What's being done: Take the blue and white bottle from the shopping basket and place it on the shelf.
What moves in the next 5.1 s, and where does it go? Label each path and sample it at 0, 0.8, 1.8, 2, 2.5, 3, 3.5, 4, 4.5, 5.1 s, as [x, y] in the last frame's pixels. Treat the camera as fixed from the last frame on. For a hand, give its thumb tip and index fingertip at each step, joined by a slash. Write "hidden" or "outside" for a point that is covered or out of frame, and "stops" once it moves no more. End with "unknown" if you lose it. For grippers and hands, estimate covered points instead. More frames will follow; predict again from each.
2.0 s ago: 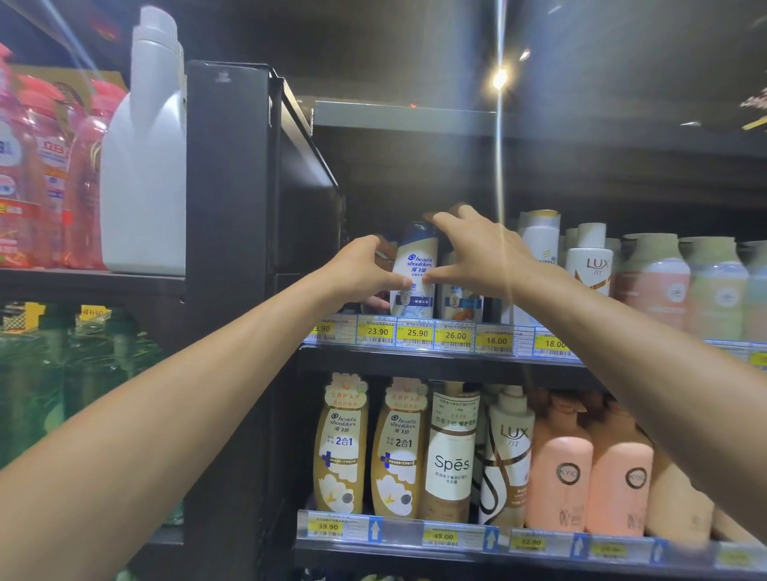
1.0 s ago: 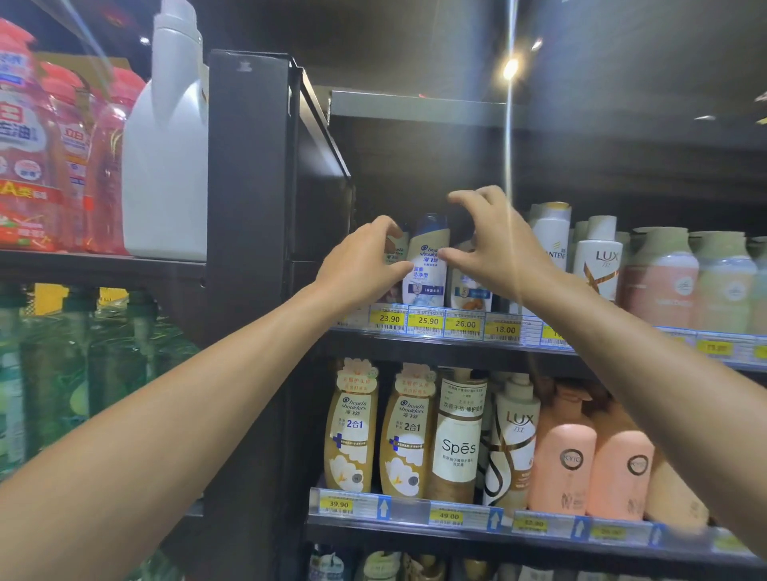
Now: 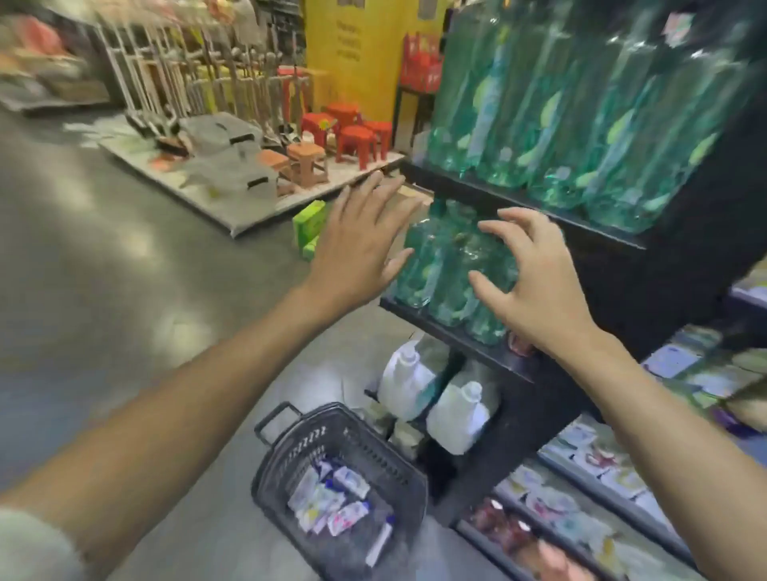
blue-capped white shampoo bottle with water-drop label: [351, 482] [351, 482] [339, 478] [336, 480] [318, 479] [305, 491] [306, 490] [304, 490] [303, 488] [301, 459]
blue-capped white shampoo bottle with almond label: [380, 541] [380, 541] [380, 541] [380, 541] [380, 541] [380, 541] [375, 547] [368, 554] [351, 548] [347, 487]
left hand: [408, 248]/[410, 196] [338, 470]/[340, 443] [300, 478]/[308, 455] [298, 474]/[307, 455] [307, 465]/[308, 459] [313, 471]/[317, 469] [311, 470]/[314, 466] [310, 468]/[312, 464] [309, 467]/[311, 463] [304, 451]/[306, 445]
right hand: [475, 275]/[486, 229] [381, 470]/[381, 447] [358, 485]/[359, 481] [362, 490]/[360, 487] [337, 492]/[330, 488] [330, 505]/[321, 500] [386, 542]/[380, 526] [381, 541]/[377, 529] [348, 536]/[355, 533] [348, 458]/[368, 469]

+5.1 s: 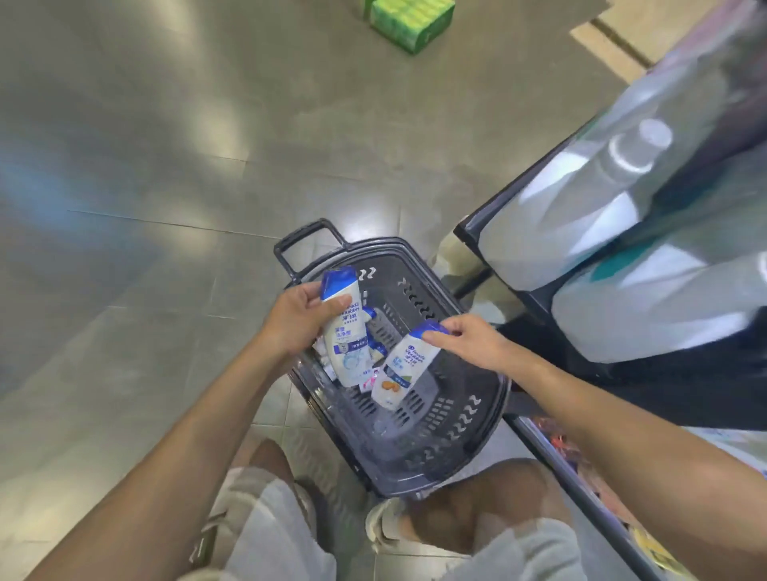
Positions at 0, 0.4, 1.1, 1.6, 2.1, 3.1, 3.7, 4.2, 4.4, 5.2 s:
blue-capped white shampoo bottle with water-drop label: [346, 328] [346, 214] hidden hidden hidden hidden hidden hidden hidden hidden
blue-capped white shampoo bottle with almond label: [406, 365] [616, 140] hidden hidden hidden hidden hidden hidden hidden hidden
left hand: [348, 300]/[353, 292] [358, 74]/[392, 79] unknown
right hand: [423, 329]/[447, 350] outside/[621, 45] unknown

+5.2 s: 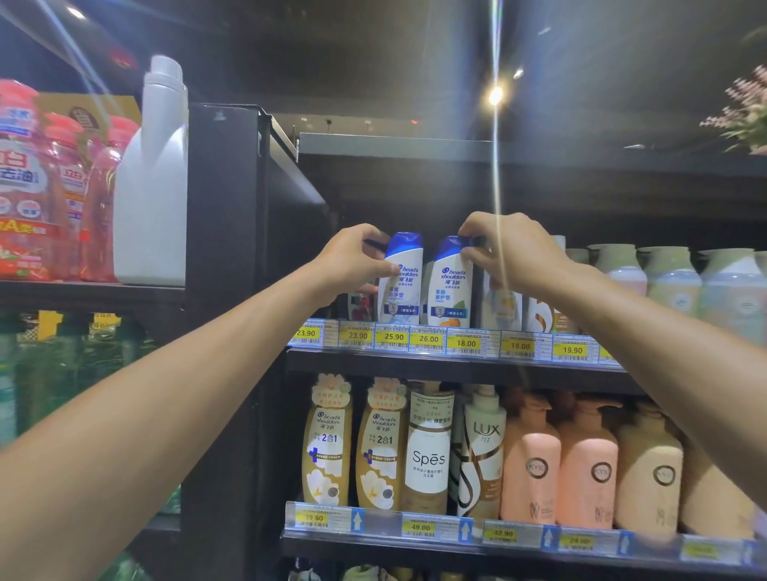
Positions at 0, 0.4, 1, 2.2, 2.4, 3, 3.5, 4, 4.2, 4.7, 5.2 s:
left hand: [399, 265]/[390, 242] [377, 276]/[370, 245] [143, 446]/[149, 371] outside outside outside outside outside outside outside outside
right hand: [466, 245]/[468, 236] [456, 261]/[458, 232] [220, 466]/[233, 393] outside outside outside outside outside outside outside outside

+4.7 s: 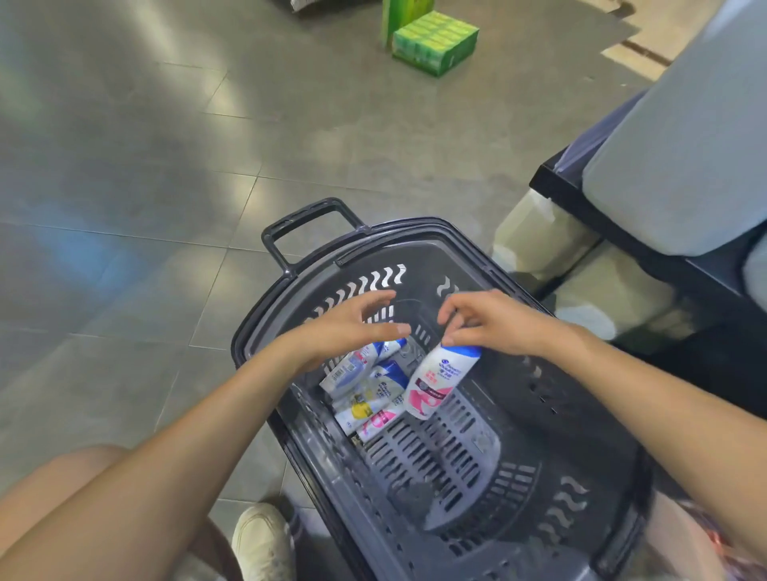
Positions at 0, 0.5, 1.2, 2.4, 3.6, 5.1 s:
blue-capped white shampoo bottle with pink label: [440, 376] [408, 350] [339, 315] [318, 46] hidden hidden
blue-capped white shampoo bottle with lemon label: [369, 403] [369, 403] [369, 399] [454, 321] hidden hidden
left hand: [411, 333]/[399, 294] [418, 357]/[419, 343] [360, 323]/[358, 310] [358, 260]/[354, 246] unknown
right hand: [443, 345]/[442, 329] [414, 288]/[414, 270] [387, 398]/[401, 376] [446, 335]/[476, 303] unknown

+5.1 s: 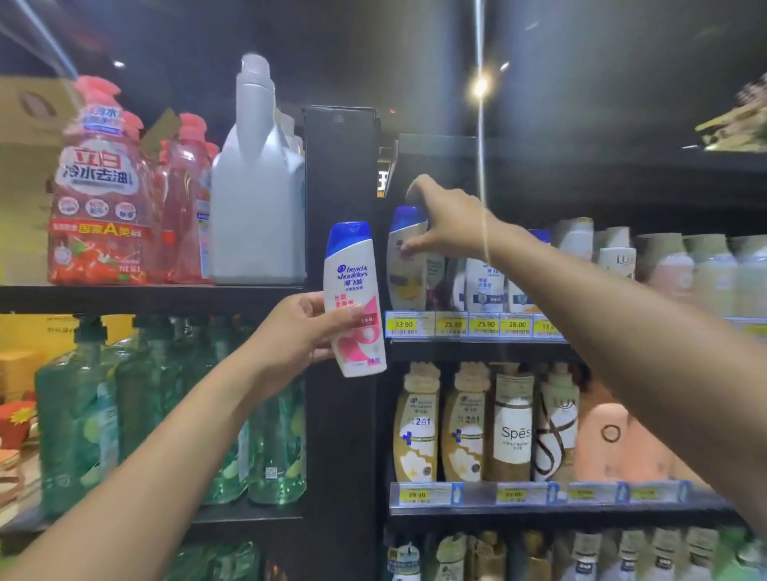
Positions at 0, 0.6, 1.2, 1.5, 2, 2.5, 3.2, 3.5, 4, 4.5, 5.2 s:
blue-capped white shampoo bottle with pink label: [355, 300] [353, 302] [355, 301] [365, 304] [432, 228] [428, 264] [428, 280] [428, 282] [428, 281] [422, 279] hidden
blue-capped white shampoo bottle with lemon label: [407, 260] [399, 273] [393, 272] [393, 272] [393, 272] [393, 272] [393, 272] [393, 272] [393, 272] [393, 272] hidden
left hand: [367, 311]/[370, 307] [363, 312]/[367, 305] [366, 314]/[366, 305] [386, 316]/[380, 304] [392, 260]/[365, 203] [384, 285]/[359, 226] [383, 289]/[373, 231] [388, 292]/[376, 235] [386, 291]/[375, 237] [376, 297]/[361, 248] outside
right hand: [397, 257]/[411, 211] [404, 287]/[413, 235] [404, 255]/[411, 212] [380, 226]/[373, 208] [443, 191]/[433, 158] [422, 245]/[427, 225] [428, 284]/[443, 244] [437, 268]/[442, 244] [439, 258]/[444, 241] [432, 298]/[437, 276] outside

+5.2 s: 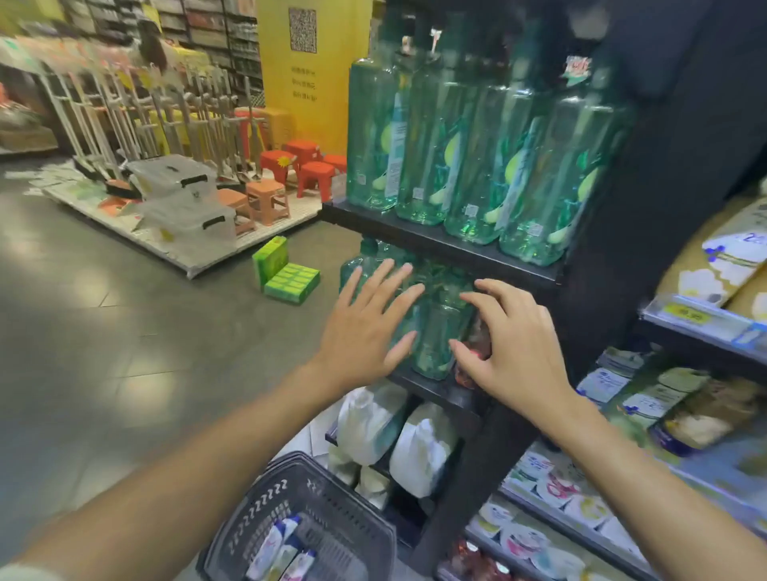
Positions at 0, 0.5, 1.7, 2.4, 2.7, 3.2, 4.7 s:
blue-capped white shampoo bottle with pink label: [300, 565] [300, 565] [288, 579] [302, 556] [296, 538] [283, 531] [257, 494]
blue-capped white shampoo bottle with lemon label: [282, 561] [282, 561] [282, 561] [282, 561] [282, 561] [282, 561] [300, 548]
left hand: [405, 335]/[408, 291] [287, 457]/[287, 424] [262, 543]/[260, 515] [283, 542]/[286, 519] [290, 547]/[300, 530] [283, 534]/[288, 527] [260, 505]/[259, 492]
right hand: [449, 348]/[459, 304] [343, 454]/[342, 423] [302, 573]/[298, 558] [310, 552]/[306, 539] [310, 524]/[307, 506] [304, 521]/[301, 499] [300, 547]/[308, 536]

